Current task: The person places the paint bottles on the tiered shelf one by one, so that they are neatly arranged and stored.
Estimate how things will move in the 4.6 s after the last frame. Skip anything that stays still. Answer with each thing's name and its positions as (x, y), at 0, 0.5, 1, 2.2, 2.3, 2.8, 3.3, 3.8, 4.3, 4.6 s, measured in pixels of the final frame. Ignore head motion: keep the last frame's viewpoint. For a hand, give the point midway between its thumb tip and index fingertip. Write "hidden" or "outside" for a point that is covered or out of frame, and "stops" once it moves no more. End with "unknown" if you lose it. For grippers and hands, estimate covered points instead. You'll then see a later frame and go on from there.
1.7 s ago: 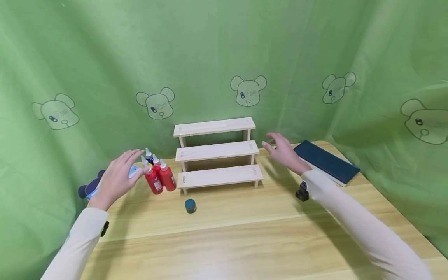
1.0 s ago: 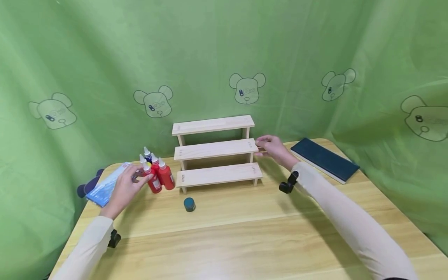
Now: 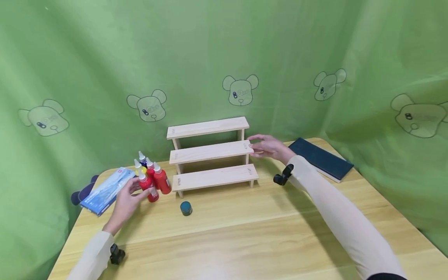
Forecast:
red paint bottle: (148, 188) (142, 183) (145, 161) (174, 119) (179, 117) (198, 115) (218, 113) (221, 113) stops
left hand: (161, 182) (153, 176) (158, 156) (185, 112) (191, 110) (210, 106) (229, 104) (233, 104) (232, 104) (223, 104)

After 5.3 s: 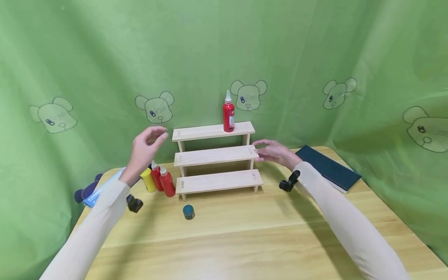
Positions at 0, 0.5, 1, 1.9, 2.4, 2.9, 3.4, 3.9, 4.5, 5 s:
red paint bottle: (167, 183) (167, 183) (167, 183) (166, 186) (167, 188) (163, 166) (175, 136) (183, 121) (197, 120) (210, 118)
left hand: (179, 132) (171, 152) (179, 168) (182, 178) (180, 180) (176, 159) (186, 128) (195, 112) (209, 112) (223, 111)

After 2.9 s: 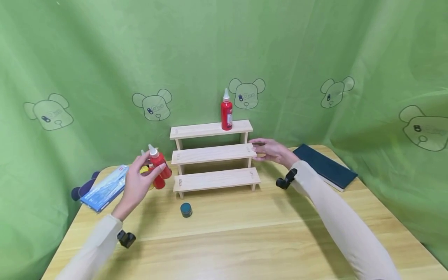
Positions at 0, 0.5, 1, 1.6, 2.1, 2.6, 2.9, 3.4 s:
red paint bottle: (160, 163) (172, 134) (181, 119) (195, 118) (209, 116) stops
left hand: (173, 157) (183, 126) (193, 110) (207, 110) (221, 109) (222, 109) (222, 110) (211, 113)

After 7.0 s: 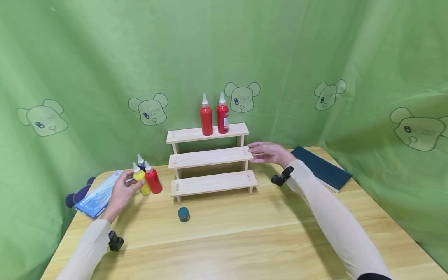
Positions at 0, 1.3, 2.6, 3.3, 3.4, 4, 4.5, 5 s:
yellow paint bottle: (141, 181) (126, 145) (178, 124) (189, 123) stops
left hand: (153, 175) (136, 137) (189, 117) (200, 117) (201, 117) (201, 116) (197, 117) (184, 126)

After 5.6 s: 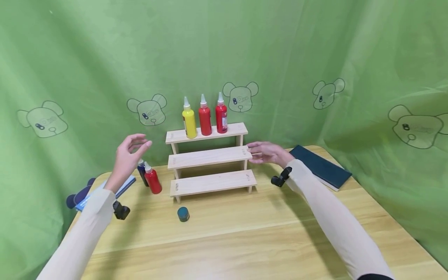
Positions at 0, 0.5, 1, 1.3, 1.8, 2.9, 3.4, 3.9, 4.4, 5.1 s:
red paint bottle: (153, 180) (153, 180) (153, 180) (153, 181) (153, 182) (152, 170) (167, 149) (188, 141) (199, 141) (216, 141)
left hand: (160, 138) (157, 158) (160, 169) (163, 173) (164, 177) (165, 162) (181, 142) (199, 135) (211, 134) (227, 133)

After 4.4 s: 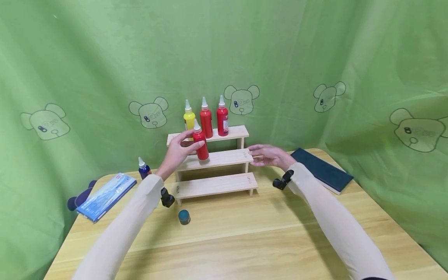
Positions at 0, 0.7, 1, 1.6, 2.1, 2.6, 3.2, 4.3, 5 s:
red paint bottle: (200, 144) (217, 144) (222, 145) stops
dark blue paint bottle: (145, 171) (145, 171) (145, 171) (145, 171) (145, 171) (145, 171) (145, 171) (144, 175) (158, 151)
left hand: (212, 136) (229, 136) (233, 137) (237, 138) (222, 139) (190, 140) (158, 146) (158, 169) (180, 142)

